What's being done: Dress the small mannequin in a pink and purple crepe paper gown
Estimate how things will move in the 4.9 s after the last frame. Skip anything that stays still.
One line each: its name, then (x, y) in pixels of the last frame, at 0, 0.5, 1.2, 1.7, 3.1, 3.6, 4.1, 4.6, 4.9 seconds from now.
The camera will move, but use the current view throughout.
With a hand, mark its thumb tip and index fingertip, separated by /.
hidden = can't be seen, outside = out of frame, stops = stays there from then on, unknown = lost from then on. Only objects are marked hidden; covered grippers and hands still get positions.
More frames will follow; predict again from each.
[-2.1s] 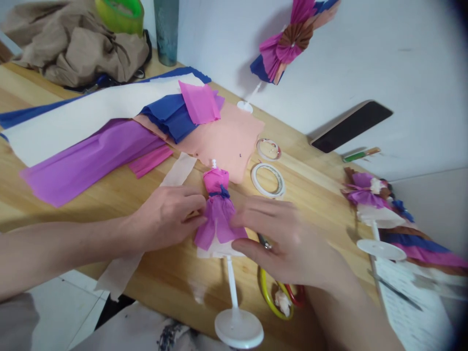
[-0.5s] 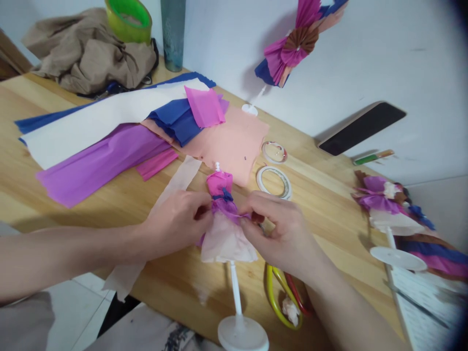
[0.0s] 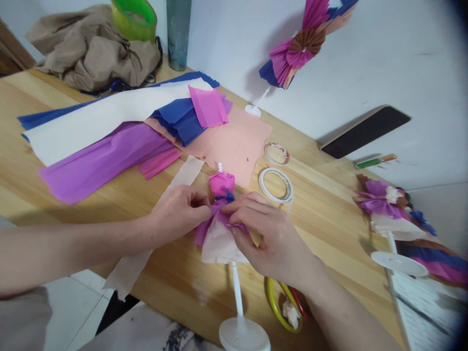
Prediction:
left hand: (206, 211)/(202, 221) (211, 217)/(208, 222) (218, 221)/(216, 222) (215, 215)/(221, 214) (223, 269)/(217, 263) (212, 200)/(207, 207) (217, 221)/(210, 227) (233, 246)/(229, 235) (222, 238)/(232, 230)
right hand: (238, 223)/(230, 234) (226, 236)/(223, 242) (223, 261)/(218, 256) (243, 247)/(225, 253) (263, 256)/(259, 267) (255, 198)/(254, 207) (246, 265)/(232, 232) (251, 259)/(238, 247) (258, 254)/(243, 242)

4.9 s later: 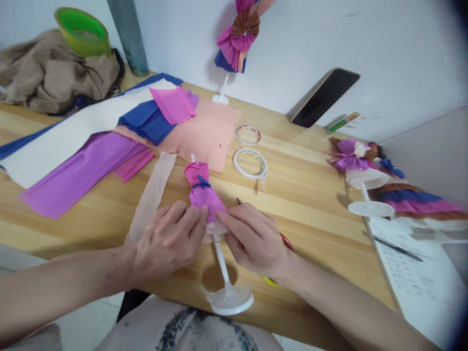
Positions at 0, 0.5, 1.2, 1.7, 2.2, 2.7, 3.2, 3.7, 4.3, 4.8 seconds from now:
small mannequin in pink and purple paper gown: (208, 209) (209, 210) (207, 212) (221, 163) (228, 156) (226, 158) (211, 171) (221, 171) (223, 167) (210, 159)
scissors with yellow and red handles: (280, 244) (280, 244) (280, 244) (280, 244) (280, 244) (280, 244) (280, 244) (264, 237) (249, 223) (270, 222)
left hand: (197, 218)/(204, 210) (199, 221)/(209, 211) (181, 205)/(182, 219) (203, 207)/(207, 213) (239, 189)/(226, 201) (238, 185)/(225, 200) (207, 184)/(201, 212) (228, 214)/(212, 228) (239, 209)/(223, 214) (218, 200)/(201, 207)
right hand: (229, 225)/(212, 217) (228, 227)/(218, 225) (212, 269)/(227, 279) (204, 215)/(221, 227) (214, 202)/(223, 220) (212, 203)/(214, 214) (212, 213)/(224, 225) (283, 254)/(277, 250) (266, 238)/(255, 221) (268, 244)/(254, 214)

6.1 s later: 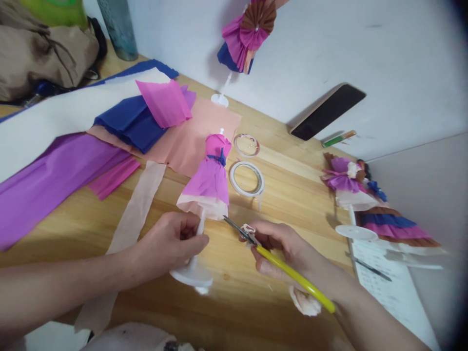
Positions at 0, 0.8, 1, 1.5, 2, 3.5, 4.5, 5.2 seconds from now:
small mannequin in pink and purple paper gown: (209, 187) (210, 189) (211, 189) (215, 190) (214, 190) (211, 183) (221, 190) (222, 191)
scissors with yellow and red handles: (269, 256) (271, 259) (271, 260) (273, 265) (274, 264) (250, 260) (278, 264) (273, 276)
right hand: (250, 265)/(260, 255) (248, 271)/(251, 257) (250, 273)/(255, 260) (261, 295)/(255, 265) (265, 300)/(249, 262) (258, 258)/(241, 245) (259, 279)/(270, 262) (261, 298)/(264, 267)

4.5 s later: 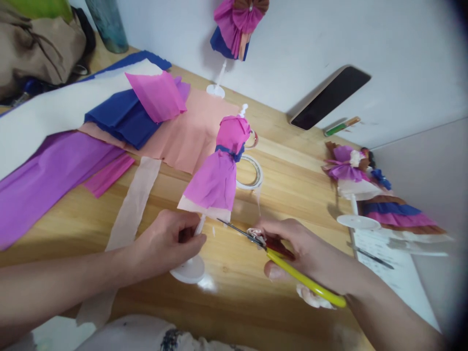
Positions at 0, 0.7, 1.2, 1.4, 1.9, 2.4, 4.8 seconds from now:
small mannequin in pink and purple paper gown: (215, 183) (216, 185) (203, 164) (194, 165) (204, 159) stops
scissors with yellow and red handles: (275, 256) (270, 268) (250, 255) (252, 249) (233, 221) (232, 225) (228, 244)
left hand: (198, 235)/(182, 246) (203, 238)/(184, 247) (203, 215)/(188, 228) (191, 204)/(170, 218) (223, 260)/(223, 239) (214, 244)/(218, 214) (231, 214)/(226, 220)
right hand: (257, 271)/(268, 255) (260, 290)/(263, 259) (247, 259)/(243, 245) (241, 256)/(243, 237) (238, 249)/(242, 197) (239, 223)/(238, 210) (263, 188)/(258, 193)

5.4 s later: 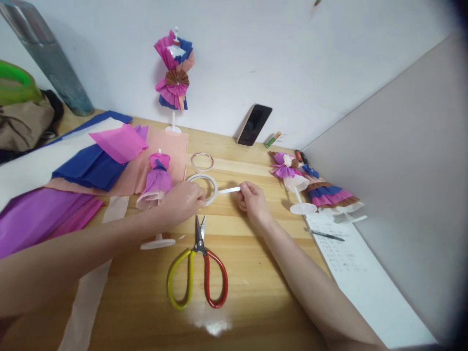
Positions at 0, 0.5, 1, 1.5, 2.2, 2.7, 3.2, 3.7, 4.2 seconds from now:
scissors with yellow and red handles: (199, 259) (199, 259) (198, 260) (197, 256) (232, 241) (226, 232) (229, 236) (207, 245) (207, 245)
white double-sided tape roll: (202, 189) (209, 192) (212, 185) (199, 178) (187, 173) (192, 170) (183, 164) (184, 163) (202, 189)
cut strip of white tape: hidden hidden hidden hidden hidden hidden (218, 191) (211, 200) (225, 196)
left hand: (200, 201)/(196, 209) (202, 198)/(197, 207) (189, 195)/(195, 205) (173, 187)/(180, 197) (162, 184)/(175, 187) (167, 185)/(176, 195) (160, 179)/(168, 185) (172, 170)/(167, 181) (191, 189)/(186, 198)

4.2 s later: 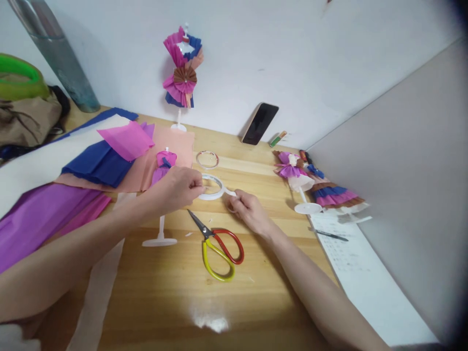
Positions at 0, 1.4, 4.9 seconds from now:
small mannequin in pink and purple paper gown: (161, 175) (161, 175) (161, 191)
white double-sided tape roll: (208, 187) (220, 191) (206, 194)
cut strip of white tape: (231, 194) (240, 204) hidden
left hand: (198, 187)/(194, 195) (204, 199)/(195, 205) (158, 195)/(157, 176)
right hand: (229, 198)/(228, 206) (245, 202)/(239, 207) (240, 267)/(239, 276)

